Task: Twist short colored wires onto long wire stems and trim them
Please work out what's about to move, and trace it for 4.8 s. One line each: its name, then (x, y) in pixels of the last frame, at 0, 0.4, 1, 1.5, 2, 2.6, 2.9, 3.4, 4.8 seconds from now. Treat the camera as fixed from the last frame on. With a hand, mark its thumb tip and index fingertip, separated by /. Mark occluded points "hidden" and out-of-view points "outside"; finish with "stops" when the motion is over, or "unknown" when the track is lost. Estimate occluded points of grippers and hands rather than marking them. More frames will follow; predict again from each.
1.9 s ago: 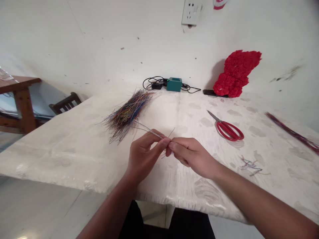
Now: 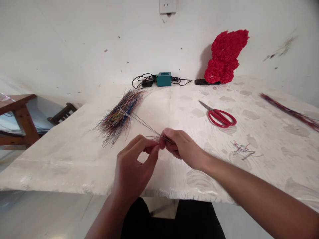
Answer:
bunch of long silver wire stems: (159, 134) (159, 134) (157, 136) (154, 137) (149, 163) (154, 138) (158, 134) (154, 186) (150, 168)
short colored wire: (160, 139) (160, 142) (159, 142) (156, 141) (153, 158) (156, 141) (159, 139) (154, 181) (152, 168)
left hand: (157, 147)/(161, 148) (155, 149)/(157, 154) (155, 150)/(157, 154) (153, 148)/(154, 153) (151, 157)/(151, 163) (151, 146)/(153, 149) (155, 145)/(159, 146) (152, 178)/(152, 179) (145, 171)/(143, 173)
right hand: (165, 128)/(164, 148) (164, 132)/(166, 149) (162, 137)/(165, 151) (161, 139)/(166, 156) (156, 165)/(170, 171) (158, 141)/(165, 153) (163, 135)/(165, 150) (164, 185)/(180, 189) (160, 172)/(177, 184)

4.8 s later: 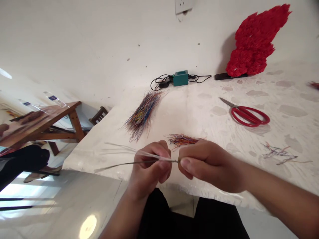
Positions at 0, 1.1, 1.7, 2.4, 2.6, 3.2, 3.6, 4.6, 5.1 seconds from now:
bunch of long silver wire stems: (172, 161) (174, 172) (169, 183) (171, 184) (171, 183) (170, 182) (171, 182) (170, 176) (170, 175)
short colored wire: (174, 161) (174, 172) (169, 182) (171, 183) (171, 183) (169, 182) (171, 182) (170, 176) (170, 175)
left hand: (168, 163)/(166, 165) (164, 172)/(163, 180) (166, 173)/(168, 181) (169, 187)/(161, 193) (164, 184)/(156, 193) (170, 186)/(160, 197) (169, 190)/(165, 192) (169, 174)/(167, 183) (168, 174)/(163, 180)
right hand: (182, 165)/(198, 177) (180, 174)/(195, 178) (181, 187)/(193, 190) (179, 188)/(191, 190) (178, 188)/(190, 191) (179, 187)/(191, 190) (179, 187)/(193, 189) (179, 181)/(190, 186) (178, 179)/(190, 184)

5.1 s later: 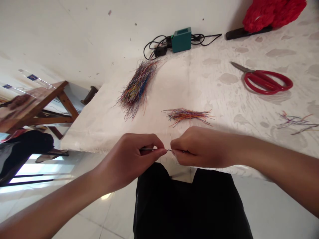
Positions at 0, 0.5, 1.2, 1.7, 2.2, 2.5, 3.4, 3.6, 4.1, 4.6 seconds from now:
bunch of long silver wire stems: (169, 150) (169, 148) (167, 144) (169, 143) (176, 148) (167, 137) (166, 144) (166, 143) (169, 147) (167, 149)
short colored wire: (169, 150) (168, 148) (166, 144) (166, 141) (167, 138) (167, 136) (165, 143) (166, 143) (168, 147) (165, 149)
left hand: (166, 149)/(161, 155) (163, 148)/(160, 154) (162, 145)/(162, 147) (167, 145)/(164, 153) (164, 153)/(169, 157) (163, 139)/(161, 148) (164, 144)/(162, 156) (162, 144)/(162, 155) (164, 147)/(162, 158) (164, 148)/(160, 161)
right hand: (177, 154)/(191, 158) (178, 151)/(188, 157) (175, 148)/(185, 152) (176, 148)/(184, 152) (171, 135)/(177, 146) (172, 137)/(164, 132) (172, 146)/(168, 144) (170, 145)/(169, 145) (174, 150)/(170, 150) (172, 151)/(167, 151)

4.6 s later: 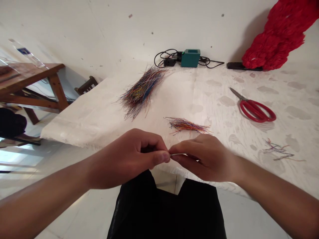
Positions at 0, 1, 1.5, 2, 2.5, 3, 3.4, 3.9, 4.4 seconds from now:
bunch of long silver wire stems: (171, 155) (174, 138) (174, 140) (175, 143) (175, 153) (175, 162) (174, 153) stops
short colored wire: (170, 155) (172, 140) (173, 142) (174, 145) (174, 153) (174, 162) (174, 153) stops
left hand: (170, 154)/(163, 167) (171, 141)/(169, 155) (174, 143)/(172, 156) (174, 146)/(173, 156) (172, 154)/(168, 166) (172, 161)/(170, 172) (169, 154)/(171, 156) (168, 154)/(174, 156) (170, 155)/(171, 158)
right hand: (176, 159)/(170, 158) (176, 147)/(172, 142) (178, 142)/(176, 147) (191, 151)/(185, 151) (184, 156)/(174, 156) (184, 166)/(180, 169) (181, 154)/(183, 161) stops

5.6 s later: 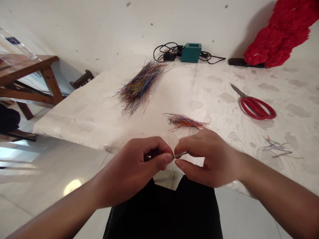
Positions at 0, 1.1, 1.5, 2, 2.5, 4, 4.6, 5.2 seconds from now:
bunch of long silver wire stems: (175, 157) (173, 152) (171, 155) (169, 160) (162, 161) (154, 157) (175, 152) (182, 101)
short colored wire: (174, 157) (173, 152) (169, 155) (167, 161) (160, 162) (154, 157) (175, 152) hidden
left hand: (170, 155)/(171, 164) (162, 156)/(163, 162) (160, 155)/(163, 158) (160, 158)/(160, 165) (145, 168)/(137, 180) unknown
right hand: (179, 161)/(178, 162) (178, 153)/(188, 162) (179, 156)/(185, 163) (179, 159)/(185, 167) (180, 159)/(184, 168) (185, 131)/(197, 140) (196, 103)/(213, 119) (175, 137)/(187, 149)

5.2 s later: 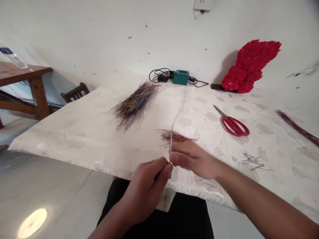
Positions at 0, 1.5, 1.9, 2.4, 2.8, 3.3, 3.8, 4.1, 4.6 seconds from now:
bunch of long silver wire stems: (174, 123) (195, 119) (197, 119) (195, 122) (167, 128) (159, 159) (200, 112) (203, 125) (199, 120)
short colored wire: hidden (195, 119) (197, 119) (195, 122) (167, 128) (182, 121) (200, 112) (203, 125) (199, 120)
short colored wire: hidden hidden hidden hidden hidden hidden (176, 140) (173, 145) (171, 147)
left hand: (169, 167)/(165, 182) (171, 164)/(173, 167) (171, 164)/(174, 168) (171, 163)/(170, 172) (149, 165)/(144, 177) (117, 177)/(119, 189) (176, 146)/(178, 149) (174, 150)/(175, 156) (173, 151)/(172, 161)
right hand: (168, 155)/(179, 165) (170, 155)/(177, 168) (170, 156)/(173, 170) (168, 158)/(172, 170) (188, 131)/(187, 131) (180, 133)/(174, 132) (182, 131)/(178, 141) (173, 140)/(178, 151) (171, 144)/(178, 159)

